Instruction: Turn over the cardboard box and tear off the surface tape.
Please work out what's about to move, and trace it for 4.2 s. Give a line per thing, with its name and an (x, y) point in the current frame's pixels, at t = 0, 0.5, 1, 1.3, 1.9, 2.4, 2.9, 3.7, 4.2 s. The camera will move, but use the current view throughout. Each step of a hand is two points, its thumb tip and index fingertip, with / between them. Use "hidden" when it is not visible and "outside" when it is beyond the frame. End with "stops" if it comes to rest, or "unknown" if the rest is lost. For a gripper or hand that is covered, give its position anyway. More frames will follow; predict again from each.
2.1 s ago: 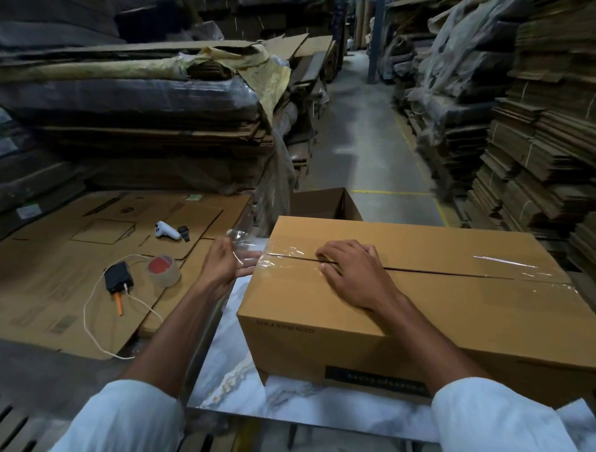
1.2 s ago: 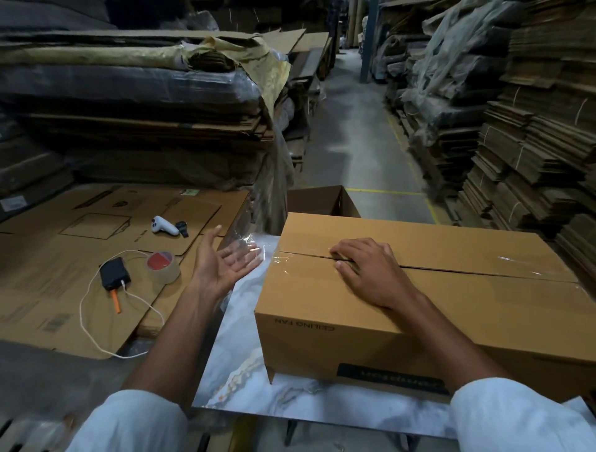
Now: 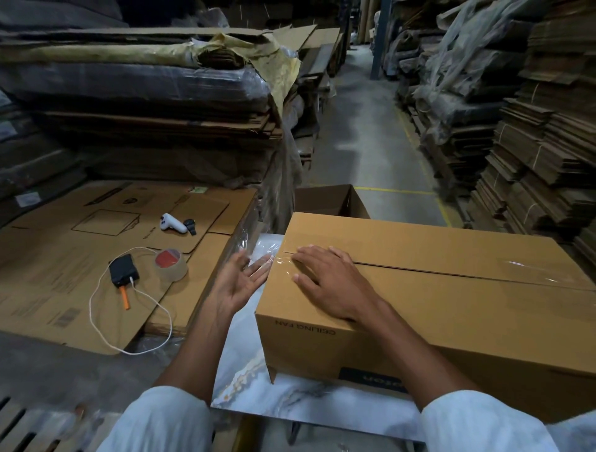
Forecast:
brown Crompton cardboard box: (428, 300) (430, 300) (429, 301) (434, 299) (401, 300) (405, 301) (413, 298) stops
clear tape strip: (540, 275) (540, 275) (540, 275) (540, 275) (540, 275) (545, 285) (557, 280) (545, 271) (543, 262)
left hand: (249, 251)/(252, 256) (243, 247)/(252, 252) (230, 222)/(259, 246) (227, 253)/(235, 268) (490, 294)/(472, 262) (474, 272)/(456, 254) (454, 269)/(465, 258) (483, 265)/(484, 246) (483, 255)/(486, 244)
right hand: (294, 271)/(292, 251) (294, 270)/(291, 252) (280, 274)/(286, 255) (305, 265)/(306, 249) (567, 286)/(564, 272) (554, 287)/(549, 277) (534, 282)/(555, 279) (533, 275)/(554, 276) (575, 265)/(557, 267)

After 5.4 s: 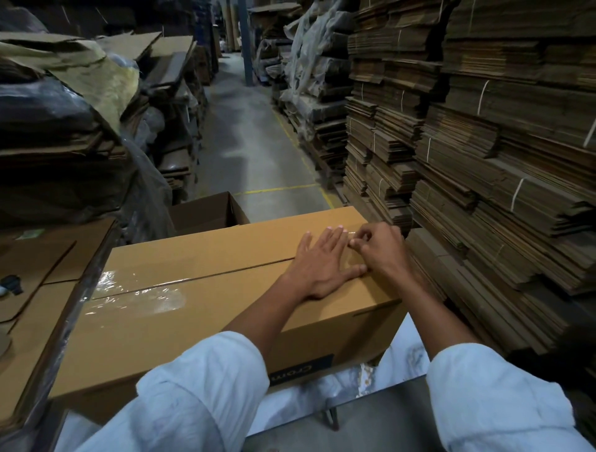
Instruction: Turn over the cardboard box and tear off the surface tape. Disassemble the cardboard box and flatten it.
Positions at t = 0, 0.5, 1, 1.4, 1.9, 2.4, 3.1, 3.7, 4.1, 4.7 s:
brown Crompton cardboard box: (237, 303) (240, 301) (245, 297) (244, 299) (248, 301) (248, 303) (233, 284) (239, 287) (256, 280) (286, 275)
clear tape strip: (355, 236) (383, 239) (394, 246) (399, 245) (390, 238) (390, 238) hidden hidden hidden hidden
left hand: (365, 265)/(345, 230) (362, 266)/(343, 232) (362, 266)/(343, 233) (362, 266)/(344, 233) (298, 239)/(288, 226) (167, 247)/(149, 244) (217, 304)/(200, 268) (226, 319)/(210, 265) (89, 281)/(126, 288) (162, 272)/(176, 249)
right hand: (354, 240)/(354, 241) (398, 236)/(397, 232) (411, 246)/(411, 239) (447, 236)/(427, 239) (336, 235)/(332, 237) (246, 304)/(249, 280) (217, 312)/(241, 268) (321, 282)/(328, 247) (389, 251)/(394, 231) (184, 340)/(178, 253)

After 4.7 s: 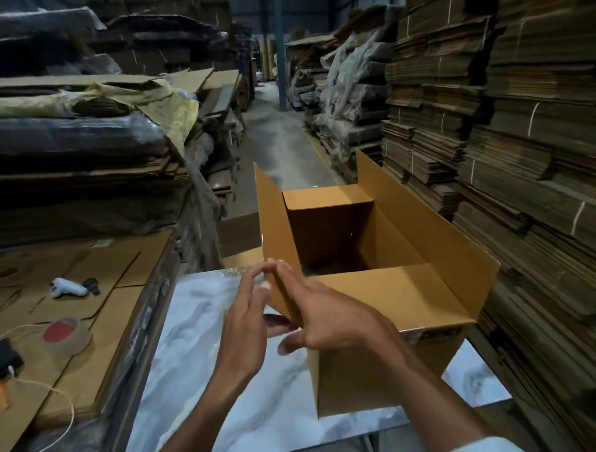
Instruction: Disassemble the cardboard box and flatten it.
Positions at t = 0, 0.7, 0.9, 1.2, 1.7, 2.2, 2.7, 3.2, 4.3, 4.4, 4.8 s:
brown Crompton cardboard box: (368, 284) (320, 265) (338, 273) (341, 275) (337, 271) (333, 272) (336, 268) (338, 268) (324, 270) (322, 272) (317, 273)
left hand: (263, 276)/(274, 256) (299, 248)/(303, 237) (347, 264)/(341, 253) (312, 252)/(315, 256) (231, 230)/(239, 224) (217, 240)/(221, 216) (213, 236)/(222, 214) (221, 224)/(220, 190) (206, 291)/(232, 278) (227, 340)/(235, 296) (254, 308)/(252, 302)
right hand: (273, 339)/(267, 261) (408, 270)/(404, 250) (354, 263)/(349, 255) (349, 274)/(341, 270) (347, 277)/(351, 278) (396, 267)/(403, 268) (478, 213)/(479, 212) (332, 285)/(331, 257) (338, 220)/(327, 207) (337, 220)/(329, 207) (291, 268)/(298, 287)

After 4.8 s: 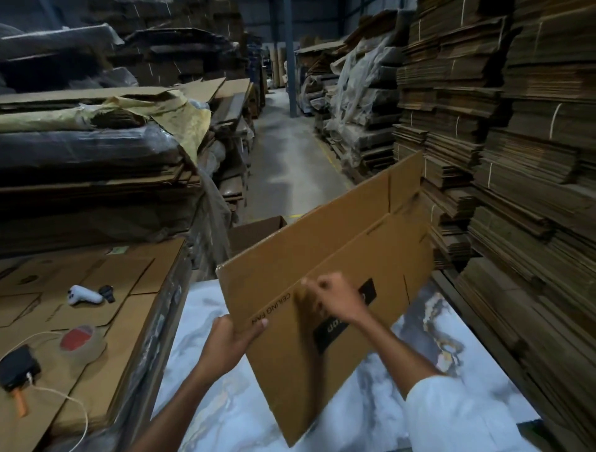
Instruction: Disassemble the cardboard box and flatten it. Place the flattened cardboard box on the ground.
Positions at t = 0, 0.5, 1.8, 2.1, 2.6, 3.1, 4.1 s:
brown Crompton cardboard box: (331, 284) (314, 289) (244, 311) outside hidden hidden outside
left hand: (266, 320)/(265, 314) (279, 318)/(275, 317) (189, 385)/(185, 391) unknown
right hand: (304, 279)/(312, 298) (314, 340)/(297, 359) (315, 330)/(317, 311) outside unknown

